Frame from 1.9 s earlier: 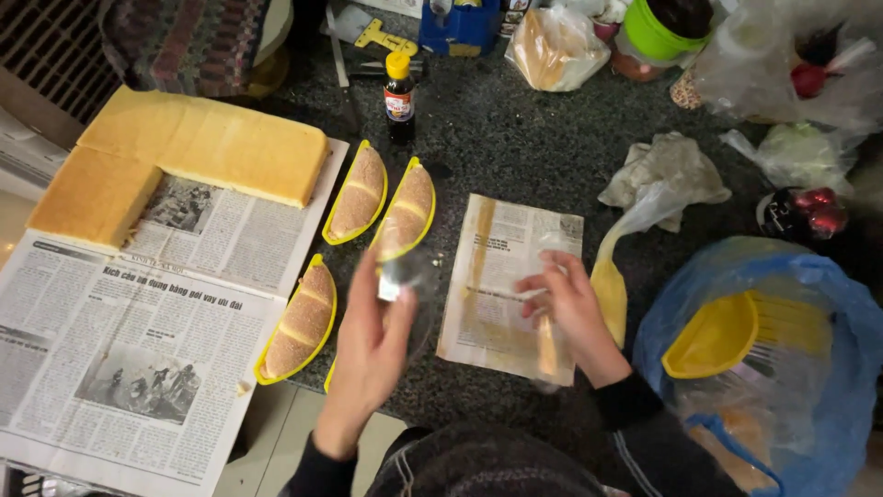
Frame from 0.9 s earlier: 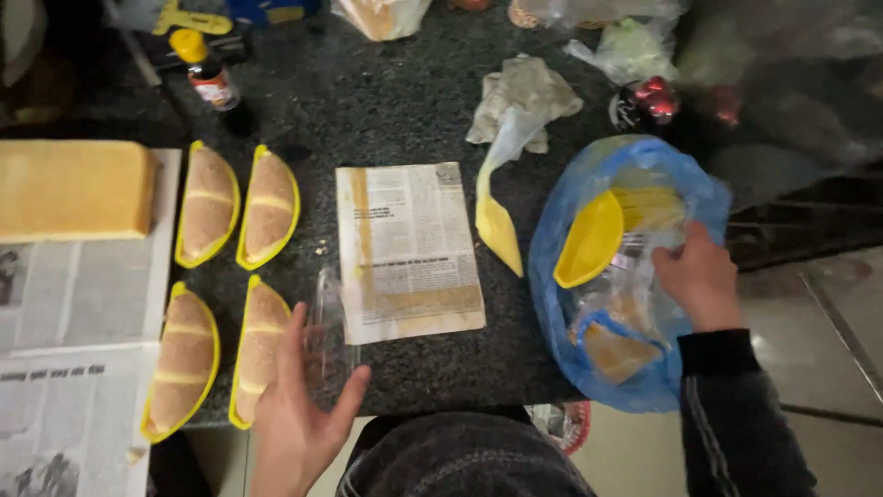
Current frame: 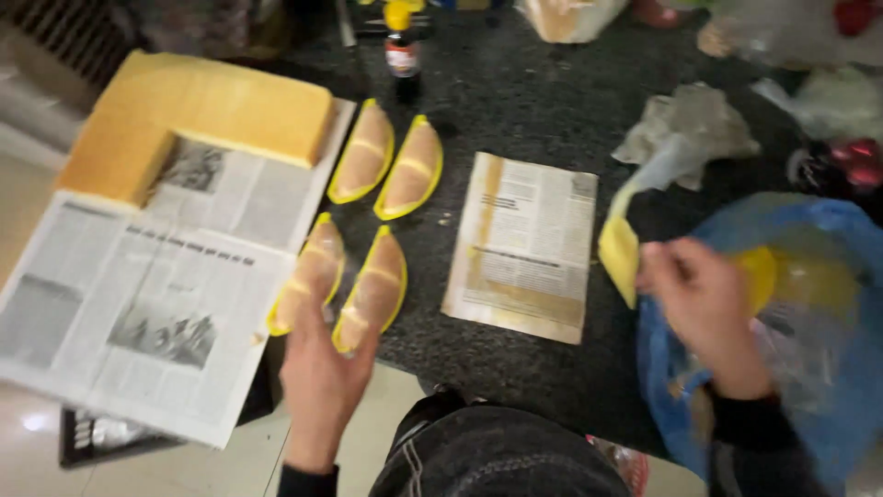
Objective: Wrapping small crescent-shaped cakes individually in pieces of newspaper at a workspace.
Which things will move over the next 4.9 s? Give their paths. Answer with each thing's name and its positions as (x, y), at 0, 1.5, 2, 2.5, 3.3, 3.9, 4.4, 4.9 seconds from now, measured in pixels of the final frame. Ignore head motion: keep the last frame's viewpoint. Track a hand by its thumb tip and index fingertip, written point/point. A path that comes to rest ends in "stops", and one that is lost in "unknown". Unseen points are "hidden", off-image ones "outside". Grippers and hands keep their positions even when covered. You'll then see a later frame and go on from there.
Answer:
crescent cake in yellow tray: (373, 290) (391, 270) (432, 254) (447, 285) (450, 302) (541, 209) (540, 218) (530, 220)
clear plastic crescent lid: (331, 297) (392, 271) (433, 256) (448, 285) (451, 302) (544, 213) (543, 222) (533, 222)
left hand: (380, 327)/(321, 277) (414, 309)/(383, 249) (442, 304)/(411, 242) (418, 255)/(410, 221) (424, 215)/(430, 226) (467, 284)/(469, 296) (475, 278)/(468, 302) (458, 277)/(466, 291)
right hand: (646, 254)/(645, 275) (434, 270)/(432, 259) (421, 264)/(423, 235) (441, 298)/(447, 235) (443, 328)/(440, 248) (569, 207)/(548, 183) (564, 214)/(539, 196) (572, 203)/(502, 205)

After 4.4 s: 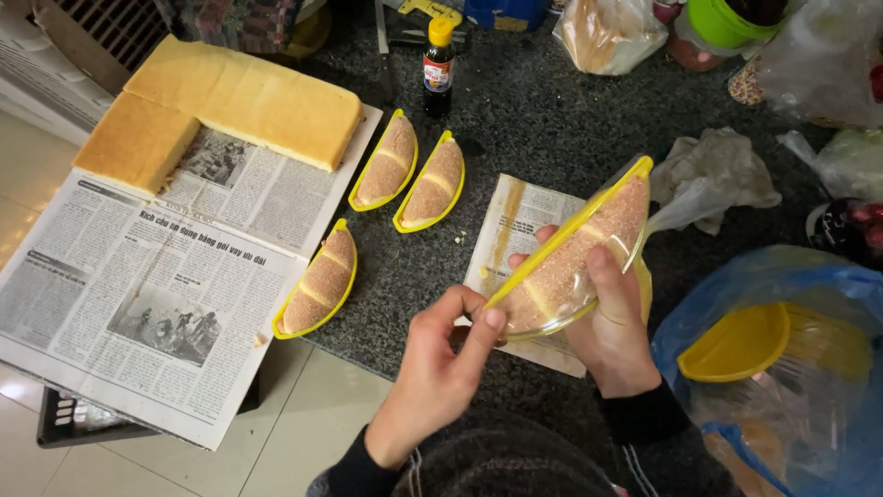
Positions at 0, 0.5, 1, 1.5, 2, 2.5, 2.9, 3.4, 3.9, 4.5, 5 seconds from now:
crescent cake in yellow tray: (573, 255) (559, 254) (502, 287) (508, 258) (623, 125) (622, 134) stops
crescent cake in yellow tray: (319, 282) (319, 282) (319, 282) (319, 282) (319, 282) (319, 282) (319, 282) (314, 271) (327, 266) (389, 295) (384, 303)
clear plastic crescent lid: (575, 260) (561, 257) (502, 287) (508, 258) (623, 125) (622, 134) stops
clear plastic crescent lid: hidden hidden hidden hidden hidden hidden hidden (791, 399) (640, 346) (459, 282) (381, 301)
left hand: (501, 310)/(489, 332) (480, 305)/(487, 319) (467, 271)/(459, 232) (476, 224)/(480, 207) (458, 259)/(455, 247) (462, 265)/(460, 252) (439, 211)/(420, 175) (336, 312)/(268, 245) (348, 304)/(301, 241) (407, 334)/(358, 270) (396, 356)/(350, 298)
right hand: (595, 253)/(567, 229) (601, 241)/(525, 231) (492, 299)/(515, 233) (521, 252)/(536, 232) (624, 110)/(631, 130) (632, 125)/(664, 123) (778, 346)/(782, 345) (775, 388)/(806, 393) (820, 416)/(821, 401) (476, 316)/(480, 310) (400, 357)/(396, 347)

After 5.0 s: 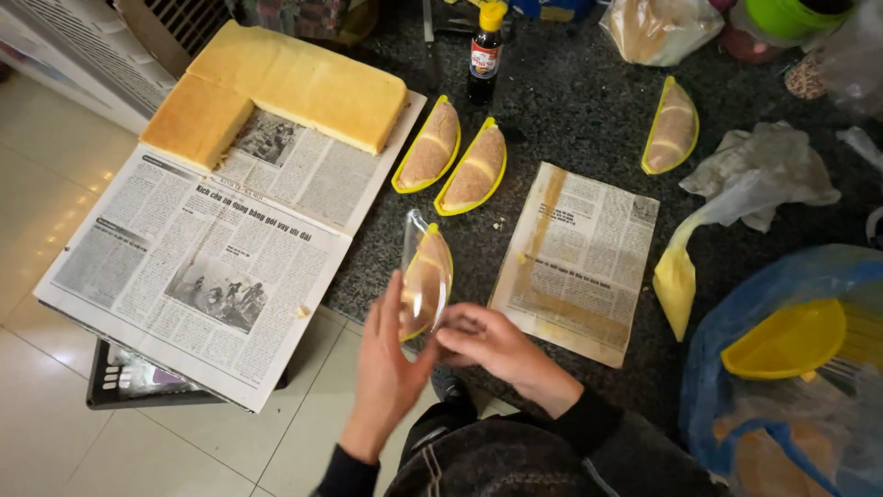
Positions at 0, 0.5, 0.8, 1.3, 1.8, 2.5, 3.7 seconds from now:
crescent cake in yellow tray: (425, 283) (429, 278) (428, 281) (463, 269) (482, 300) (510, 285) (565, 227)
clear plastic crescent lid: (425, 279) (428, 277) (427, 279) (462, 265) (479, 295) (510, 278) (591, 216)
left hand: (438, 332)/(397, 274) (435, 331)/(421, 268) (429, 329)/(418, 267) (481, 336)/(445, 261) (452, 226)/(445, 235) (464, 201)/(473, 221) (593, 224)/(569, 188)
right hand: (441, 335)/(437, 326) (485, 280)/(477, 311) (457, 278)/(461, 285) (453, 274)/(466, 251) (473, 308)/(481, 250) (499, 292)/(504, 237) (648, 253)/(647, 239)

